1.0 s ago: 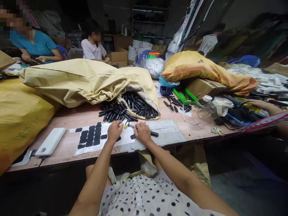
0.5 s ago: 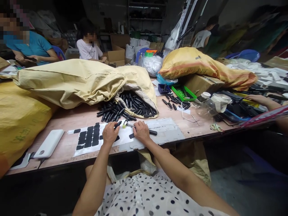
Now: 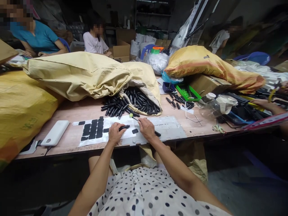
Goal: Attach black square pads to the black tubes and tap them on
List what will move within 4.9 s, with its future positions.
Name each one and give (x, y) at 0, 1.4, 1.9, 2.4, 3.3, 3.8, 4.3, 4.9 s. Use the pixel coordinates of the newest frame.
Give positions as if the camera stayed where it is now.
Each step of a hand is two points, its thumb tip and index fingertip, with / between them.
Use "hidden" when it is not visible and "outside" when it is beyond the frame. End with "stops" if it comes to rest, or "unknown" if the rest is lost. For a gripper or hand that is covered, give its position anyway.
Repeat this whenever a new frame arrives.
black tube: (124, 127) (124, 129) (132, 158) hidden hidden hidden hidden hidden
left hand: (124, 128)/(125, 126) (125, 129)/(125, 127) (132, 159)/(134, 157) (131, 159)/(132, 160) (95, 149)/(89, 147) (101, 146)/(94, 140) unknown

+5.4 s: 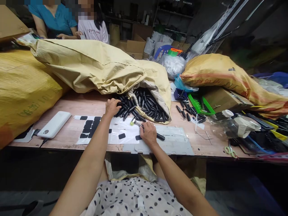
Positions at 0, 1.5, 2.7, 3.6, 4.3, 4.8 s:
small mallet with yellow head and black grip: (147, 130) (147, 143) (150, 129) stops
black tube: (118, 104) (127, 132) (129, 133) hidden hidden hidden
black tube: hidden hidden hidden hidden (114, 106) (128, 130)
left hand: (119, 106)/(121, 102) (129, 133)/(129, 131) (129, 134)/(129, 132) (125, 163)/(129, 157) (117, 107)/(116, 105) (127, 130)/(128, 128)
right hand: (141, 126)/(141, 126) (142, 139)/(139, 135) (143, 126)/(142, 125) stops

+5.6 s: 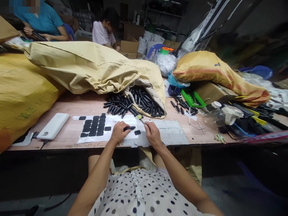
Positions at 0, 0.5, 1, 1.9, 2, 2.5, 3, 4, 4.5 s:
small mallet with yellow head and black grip: (149, 129) (147, 137) (145, 137) (144, 124) (144, 125) (143, 124) (143, 125) (144, 125) (146, 127)
black tube: (129, 128) (128, 128) (128, 128) (136, 145) (138, 160) hidden hidden hidden hidden
black tube: hidden hidden hidden hidden hidden hidden (116, 110) (122, 122) (126, 127)
left hand: (129, 129)/(131, 127) (129, 130)/(130, 128) (129, 130)/(130, 129) (136, 147)/(137, 146) (137, 159)/(138, 159) (134, 163)/(136, 161) (118, 111)/(118, 110) (122, 125)/(121, 123) (127, 128)/(127, 125)
right hand: (145, 125)/(142, 124) (142, 132)/(138, 129) (139, 131)/(135, 129) (138, 123)/(136, 121) (138, 123)/(136, 122) (137, 122)/(136, 121) (137, 122)/(136, 121) (137, 122)/(136, 121) (141, 122)/(138, 121)

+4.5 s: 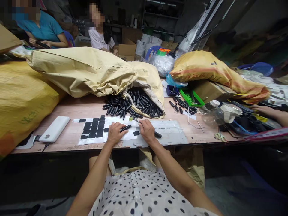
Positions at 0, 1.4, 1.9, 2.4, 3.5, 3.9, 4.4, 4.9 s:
small mallet with yellow head and black grip: (145, 127) (143, 133) (142, 125) (142, 125) (142, 125) (142, 125) (147, 133) (147, 136)
black tube: (126, 128) (126, 129) (125, 128) (132, 159) hidden hidden hidden hidden
black tube: hidden hidden hidden hidden (106, 110) (128, 131) stops
left hand: (126, 130)/(126, 126) (125, 129)/(126, 128) (125, 129)/(126, 127) (131, 162)/(133, 160) (107, 112)/(106, 111) (128, 132)/(129, 130) stops
right hand: (140, 123)/(137, 122) (136, 129)/(132, 126) (136, 123)/(134, 121) (136, 123)/(135, 121) (136, 123)/(135, 121) (136, 123)/(135, 121) (141, 127)/(138, 125) (139, 132)/(136, 130)

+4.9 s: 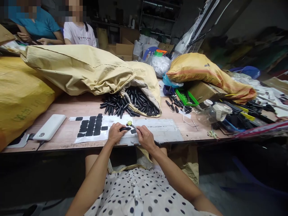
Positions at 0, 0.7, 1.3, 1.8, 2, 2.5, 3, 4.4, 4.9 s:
small mallet with yellow head and black grip: (144, 134) (140, 122) stops
black tube: hidden hidden hidden hidden (105, 109) (124, 129) stops
left hand: (125, 130)/(126, 128) (125, 131)/(127, 129) (126, 162)/(130, 157) (105, 110)/(107, 110) (106, 110)/(106, 109) (122, 130)/(123, 128) (125, 130)/(125, 128) stops
right hand: (136, 130)/(133, 128) (133, 120)/(132, 119) (133, 120)/(132, 119) (133, 121)/(132, 120) (133, 121)/(132, 119) (133, 120)/(132, 120) (134, 120)/(132, 119) (133, 121)/(131, 120) (131, 121)/(130, 120)

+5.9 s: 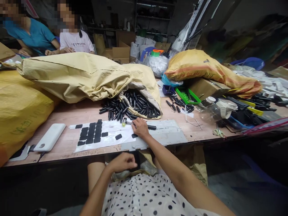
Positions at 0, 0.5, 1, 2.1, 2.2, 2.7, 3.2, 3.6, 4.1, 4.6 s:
small mallet with yellow head and black grip: (139, 125) (139, 125) (139, 125) (146, 135) (146, 135) (143, 135) (144, 127) (142, 125) stops
black tube: hidden (103, 111) (113, 125) (126, 130) (126, 130) (127, 130) (128, 132) (128, 132) (134, 162) hidden
left hand: (135, 163)/(133, 165) (105, 112)/(104, 111) (114, 126)/(113, 124) (126, 131)/(126, 130) (126, 132)/(126, 130) (127, 132)/(126, 131) (127, 133)/(128, 131) (127, 134)/(127, 131) (132, 165)/(135, 162) (123, 134)/(124, 133)
right hand: (131, 124)/(131, 123) (131, 124)/(131, 123) (131, 124)/(131, 123) (139, 131)/(136, 130) (138, 131)/(135, 130) (134, 132)/(132, 131) (135, 125)/(133, 124) stops

